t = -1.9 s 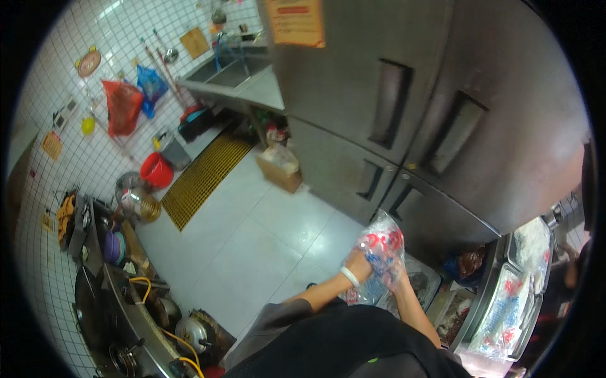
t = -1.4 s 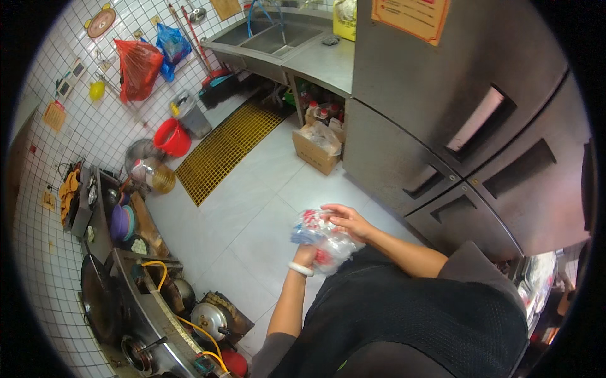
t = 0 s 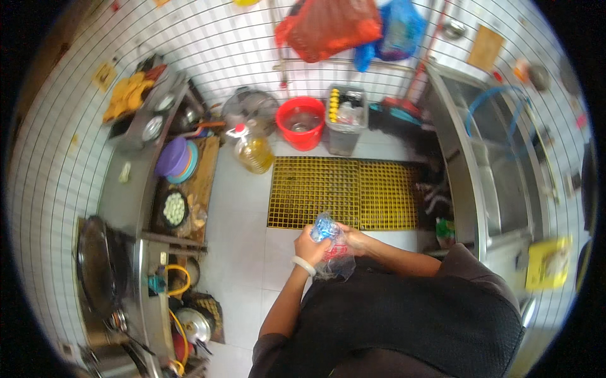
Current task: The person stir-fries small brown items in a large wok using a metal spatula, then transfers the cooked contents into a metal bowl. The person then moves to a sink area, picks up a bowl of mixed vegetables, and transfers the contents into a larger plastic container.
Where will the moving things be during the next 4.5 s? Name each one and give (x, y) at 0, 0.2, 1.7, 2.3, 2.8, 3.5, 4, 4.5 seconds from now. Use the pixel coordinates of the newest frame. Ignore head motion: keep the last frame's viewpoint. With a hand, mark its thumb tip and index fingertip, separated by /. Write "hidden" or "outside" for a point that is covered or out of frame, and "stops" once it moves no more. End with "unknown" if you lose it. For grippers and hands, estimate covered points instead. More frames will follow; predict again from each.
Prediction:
clear printed plastic bag: (330, 246) (338, 167) hidden hidden hidden hidden hidden hidden
left hand: (326, 239)/(316, 227) (310, 212)/(282, 208) (390, 358)/(388, 358) outside outside outside outside outside
right hand: (332, 233)/(323, 225) (355, 155)/(352, 147) (262, 356)/(256, 356) outside outside outside outside outside

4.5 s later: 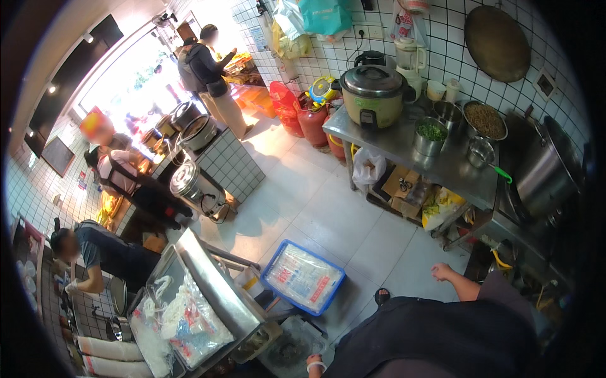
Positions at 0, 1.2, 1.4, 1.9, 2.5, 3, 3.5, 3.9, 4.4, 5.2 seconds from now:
left hand: (317, 355)/(317, 354) (263, 236)/(261, 235) (274, 253)/(275, 254) (263, 236)/(262, 236) (276, 245)/(275, 244) (274, 253)/(274, 251) (277, 254)/(276, 253) stops
right hand: (431, 276)/(431, 271) (326, 180)/(323, 179) (310, 168)/(307, 168) (308, 165)/(307, 165) (333, 172)/(333, 171) (322, 172)/(322, 170) (328, 173)/(329, 172) stops

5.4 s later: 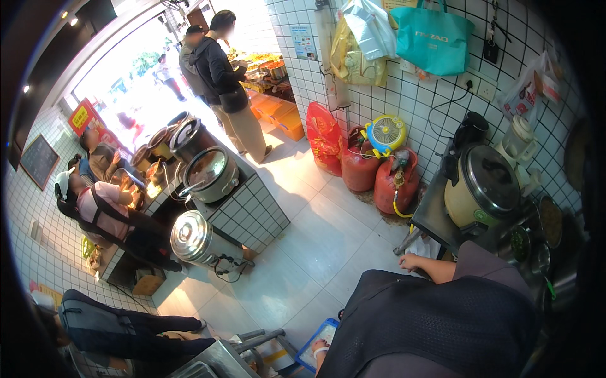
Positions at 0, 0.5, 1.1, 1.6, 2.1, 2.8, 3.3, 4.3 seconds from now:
left hand: (323, 338)/(322, 338) (324, 341)/(323, 340) (312, 331)/(310, 328) (285, 262)/(285, 263) (270, 160)/(269, 161) (246, 106)/(246, 106) (245, 91)/(246, 91) (238, 80)/(239, 83)
right hand: (401, 268)/(399, 265) (398, 269)/(398, 264) (388, 260)/(387, 256) (331, 181)/(329, 180) (297, 119)/(296, 120) (277, 73)/(281, 70) (289, 70)/(289, 71) (285, 72)/(286, 72)

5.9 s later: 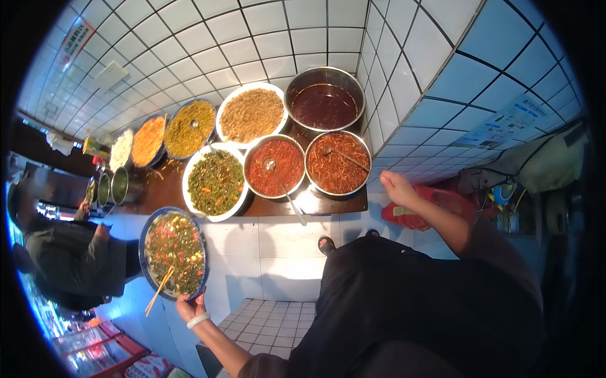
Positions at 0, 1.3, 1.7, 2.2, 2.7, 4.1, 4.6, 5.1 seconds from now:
blue-rimmed bowl of mixed vegetables: (174, 253) (466, 243) (473, 253) (544, 263) (571, 247) hidden hidden hidden
pair of yellow chopsticks: (159, 290) (425, 180) (519, 222) (563, 247) (577, 255) hidden hidden hidden
left hand: (186, 294)/(183, 279) (402, 200)/(423, 198) (440, 205)/(456, 208) (529, 229)/(528, 239) (560, 223)/(559, 229) unknown
right hand: (380, 175)/(382, 179) (457, 274)/(468, 251) (487, 219)/(513, 199) (560, 227)/(559, 228) (568, 272)/(568, 272) unknown

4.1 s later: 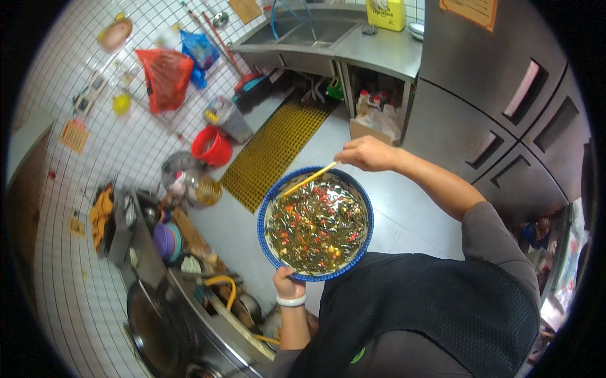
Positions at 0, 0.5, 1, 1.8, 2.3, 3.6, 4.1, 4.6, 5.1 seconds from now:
blue-rimmed bowl of mixed vegetables: (315, 224) (263, 118) (221, 102) (220, 90) (235, 96) (243, 98) stops
pair of yellow chopsticks: (311, 178) (261, 85) (218, 84) (230, 71) (246, 81) (260, 95) (261, 97) stops
left hand: (290, 272)/(293, 250) (240, 145)/(247, 134) (208, 118)/(212, 115) (201, 100)/(210, 96) (218, 102)/(227, 96) (227, 96)/(236, 95) stops
right hand: (348, 165)/(341, 162) (282, 81)/(279, 79) (232, 78)/(230, 78) (239, 72)/(240, 71) (249, 87)/(251, 86) (260, 103)/(262, 103) (261, 106)/(263, 106) stops

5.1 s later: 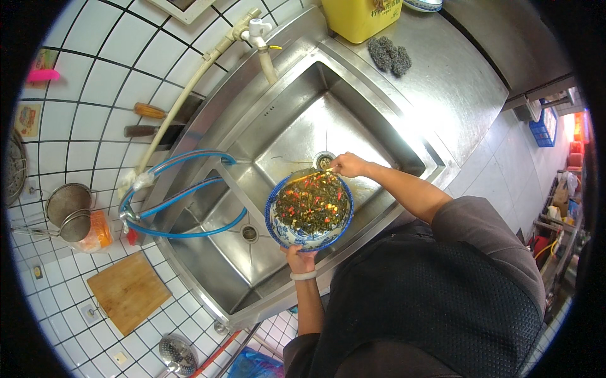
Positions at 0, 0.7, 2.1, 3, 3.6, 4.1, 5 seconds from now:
left hand: (300, 247)/(292, 230) (300, 244)/(293, 227) (291, 234)/(294, 222) (280, 229)/(285, 216) stops
right hand: (335, 171)/(337, 171) (336, 173)/(336, 173) (337, 173)/(337, 174) (331, 175)/(332, 176) (332, 176)/(330, 176) (333, 180)/(328, 180) (335, 182)/(329, 182)

